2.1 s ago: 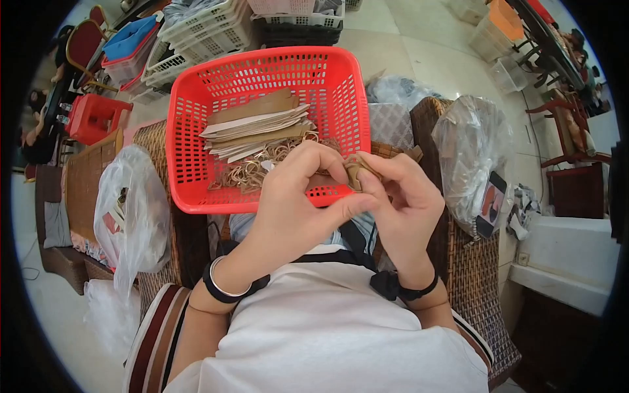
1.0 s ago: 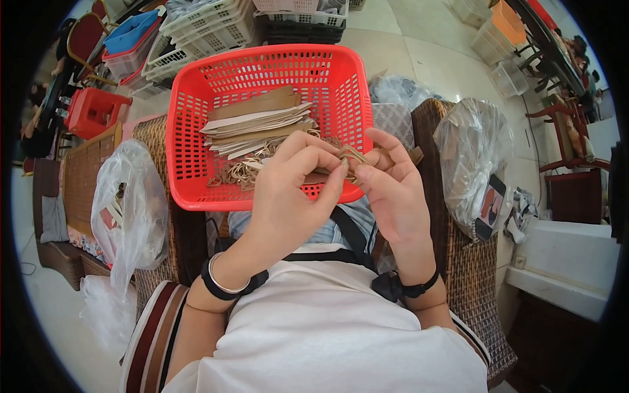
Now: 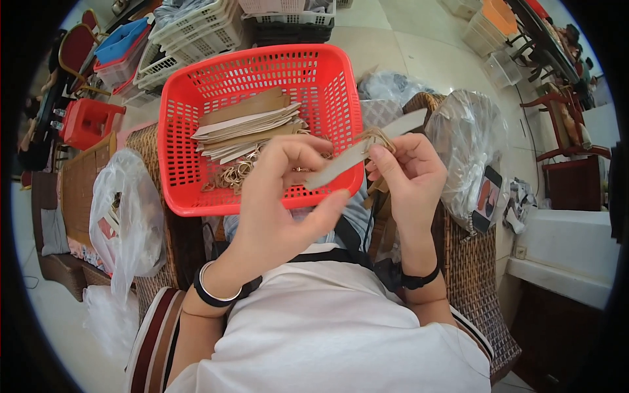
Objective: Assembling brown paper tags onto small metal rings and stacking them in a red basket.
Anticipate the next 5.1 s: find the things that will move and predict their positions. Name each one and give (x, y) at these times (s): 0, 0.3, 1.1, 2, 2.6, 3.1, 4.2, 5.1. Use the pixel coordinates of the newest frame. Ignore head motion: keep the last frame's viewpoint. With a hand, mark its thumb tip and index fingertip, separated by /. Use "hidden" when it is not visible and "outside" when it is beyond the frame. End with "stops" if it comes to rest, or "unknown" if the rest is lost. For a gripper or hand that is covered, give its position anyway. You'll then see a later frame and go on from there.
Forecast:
brown strip tag: (362, 151) (363, 152) (374, 173) (357, 177) (348, 197) (375, 150) hidden hidden
small metal ring buckle: (375, 140) (379, 144) (352, 170) (359, 159) (354, 185) (377, 154) hidden hidden
left hand: (343, 192)/(321, 181) (336, 170)/(336, 162) (334, 169)/(343, 171) (335, 171)/(339, 158) (331, 189)/(338, 180) (365, 167)/(365, 163) (257, 102)/(260, 99) (337, 189)/(342, 177)
right hand: (375, 150)/(379, 147) (376, 153)/(383, 151) (366, 178)/(358, 158) (371, 165)/(377, 180) (394, 168)/(369, 173) (389, 143)/(384, 122) (313, 141)/(314, 127) (367, 171)/(360, 157)

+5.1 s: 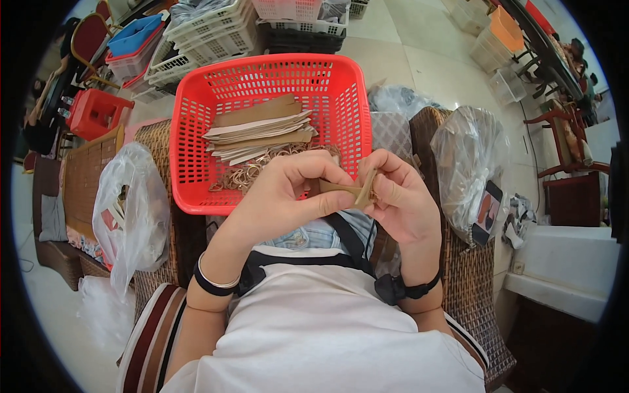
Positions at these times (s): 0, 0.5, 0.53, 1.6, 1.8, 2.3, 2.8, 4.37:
brown strip tag: (344, 189) (357, 176) (362, 172) (343, 186) (336, 173) (340, 173) (348, 164) (358, 188)
small metal ring buckle: (367, 189) (359, 169) (361, 166) (364, 173) (360, 173) (360, 170) (381, 165) (360, 165)
left hand: (348, 195)/(353, 184) (359, 183)/(351, 161) (358, 181)/(347, 158) (353, 189)/(349, 167) (342, 175)/(343, 160) (339, 174)/(339, 162) (333, 161)/(329, 160) (339, 182)/(345, 171)
right hand: (376, 180)/(370, 167) (378, 169)/(373, 163) (379, 169)/(374, 162) (364, 183)/(365, 161) (357, 189)/(357, 159) (357, 178)/(361, 151) (371, 174)/(384, 149) (374, 183)/(381, 199)

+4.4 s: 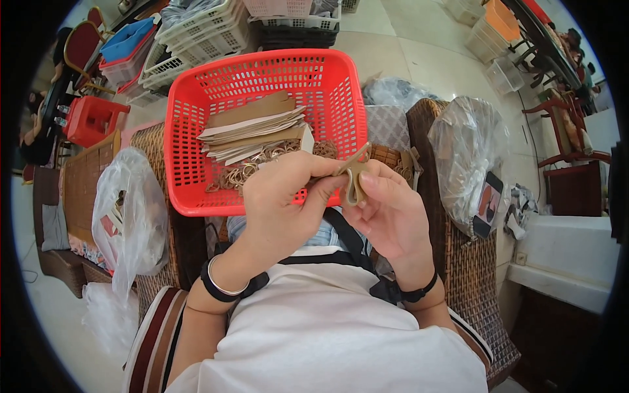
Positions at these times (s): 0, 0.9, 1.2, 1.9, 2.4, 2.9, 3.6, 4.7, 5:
brown strip tag: (353, 184) (380, 191) (389, 165) hidden hidden hidden hidden hidden hidden
small metal ring buckle: (355, 160) (373, 200) (388, 166) hidden hidden hidden hidden hidden hidden
brown strip tag: hidden hidden hidden hidden (253, 112) (305, 159) (335, 163) (348, 170) (337, 164)
small metal ring buckle: hidden hidden hidden hidden (314, 133) (341, 157) (346, 180) (354, 159) (355, 158)
left hand: (334, 179)/(339, 167) (352, 206)/(358, 199) (373, 171)/(372, 168) (277, 107)/(274, 100) (282, 112)/(276, 105) (301, 150)/(306, 139) (327, 182)/(335, 172) (343, 180)/(334, 170) (338, 173)/(328, 172)
right hand: (370, 178)/(377, 194) (404, 149)/(396, 151) (400, 158)/(392, 141) (366, 133)/(365, 125) (321, 141)/(324, 136) (351, 169)/(350, 154) (361, 172)/(353, 155) (365, 168)/(363, 154) (358, 172)/(355, 150)

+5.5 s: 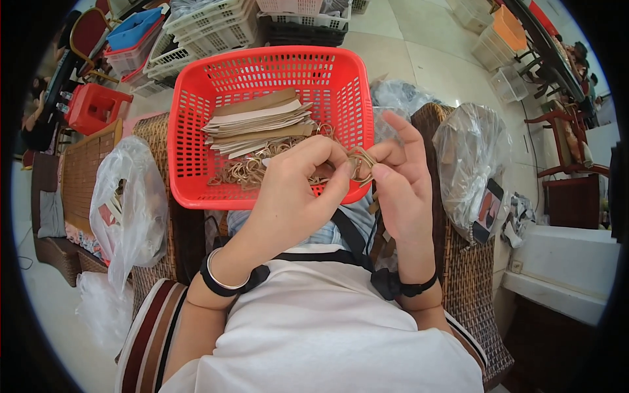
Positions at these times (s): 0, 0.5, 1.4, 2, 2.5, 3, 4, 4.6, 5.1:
brown strip tag: (342, 165) (354, 164) (368, 178) (397, 182) (363, 176) (375, 186) (417, 165) hidden hidden
small metal ring buckle: (362, 164) (370, 158) (392, 158) (370, 180) (362, 152) (380, 186) (415, 172) hidden hidden
brown strip tag: hidden hidden hidden hidden hidden hidden hidden (267, 99) (270, 141)
left hand: (345, 170)/(342, 167) (356, 169)/(350, 167) (352, 179)/(360, 164) (359, 183)/(366, 174) (342, 168)/(343, 157) (345, 184)/(362, 177) (289, 88)/(285, 88) (266, 89)/(267, 88) (282, 110)/(287, 107)
right hand: (372, 171)/(386, 115) (372, 166)/(372, 154) (388, 166)/(396, 161) (394, 183)/(385, 157) (377, 179)/(380, 191) (377, 177)/(371, 166) (417, 156)/(420, 133) (324, 143)/(319, 137) (343, 160)/(336, 150)

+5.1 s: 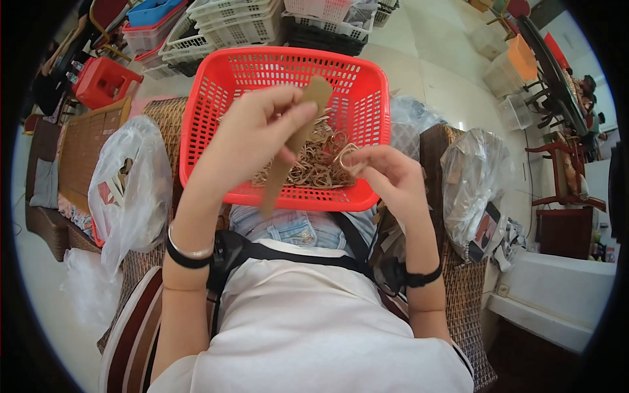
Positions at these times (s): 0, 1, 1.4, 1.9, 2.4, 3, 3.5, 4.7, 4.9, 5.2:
brown strip tag: (295, 142) (373, 193) (380, 199) (375, 186) (375, 155) (378, 172) (392, 181) (381, 196) (377, 195) (388, 191)
small metal ring buckle: (350, 159) (381, 194) (383, 197) (385, 181) (389, 176) (396, 169) (392, 181) (379, 168) (386, 173) (395, 196)
left hand: (313, 114)/(315, 111) (367, 200)/(371, 192) (370, 210)/(370, 202) (373, 178)/(368, 158) (363, 188)/(358, 184) (363, 189)/(363, 158) (364, 196)/(378, 184) (356, 178)/(354, 170) (357, 183)/(362, 175) (354, 199)/(377, 187)
right hand: (361, 170)/(355, 160) (397, 189)/(385, 176) (392, 196)/(383, 186) (395, 183)/(391, 170) (393, 185)/(396, 172) (391, 177)/(395, 168) (390, 188)/(399, 178) (393, 204)/(396, 216) (394, 193)/(395, 212) (400, 196)/(400, 205)

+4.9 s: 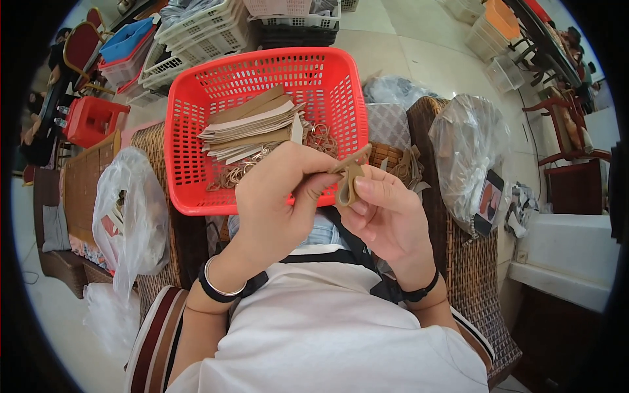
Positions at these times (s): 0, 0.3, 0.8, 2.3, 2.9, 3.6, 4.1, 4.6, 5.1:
brown strip tag: (347, 184) (358, 178) (365, 208) hidden hidden hidden hidden hidden hidden
small metal ring buckle: (353, 159) (367, 182) (373, 195) hidden hidden hidden hidden hidden hidden
brown strip tag: hidden hidden hidden (269, 90) (273, 134) (328, 171) (307, 146) (346, 193) (351, 199)
small metal ring buckle: hidden hidden hidden hidden (329, 149) (352, 180) (371, 145) (352, 191) (341, 198)
left hand: (325, 175)/(327, 166) (325, 191)/(343, 176) (347, 201)/(349, 191) (271, 100)/(264, 94) (271, 140)/(274, 129) (329, 180)/(328, 171) (315, 159)/(317, 148) (339, 202)/(339, 193) (336, 203)/(335, 192)
right hand: (363, 179)/(370, 199) (371, 181)/(375, 190) (384, 181)/(370, 185) (301, 136)/(305, 128) (338, 142)/(328, 143) (352, 181)/(345, 158) (375, 152)/(364, 153) (359, 181)/(352, 197) (356, 186)/(349, 196)

